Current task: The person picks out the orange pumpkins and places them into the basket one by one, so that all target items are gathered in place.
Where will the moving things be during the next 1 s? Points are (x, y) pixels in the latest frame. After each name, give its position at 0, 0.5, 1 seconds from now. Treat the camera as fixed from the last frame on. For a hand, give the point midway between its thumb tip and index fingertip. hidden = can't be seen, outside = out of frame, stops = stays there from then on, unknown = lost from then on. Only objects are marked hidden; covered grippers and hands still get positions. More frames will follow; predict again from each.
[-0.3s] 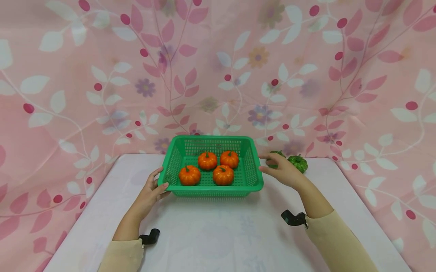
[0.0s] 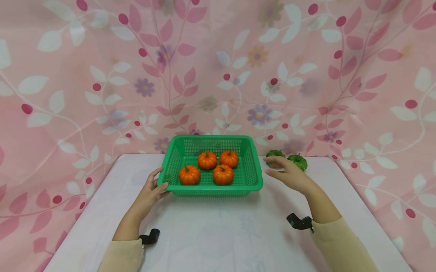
right hand: (264, 166) (271, 173) (278, 176)

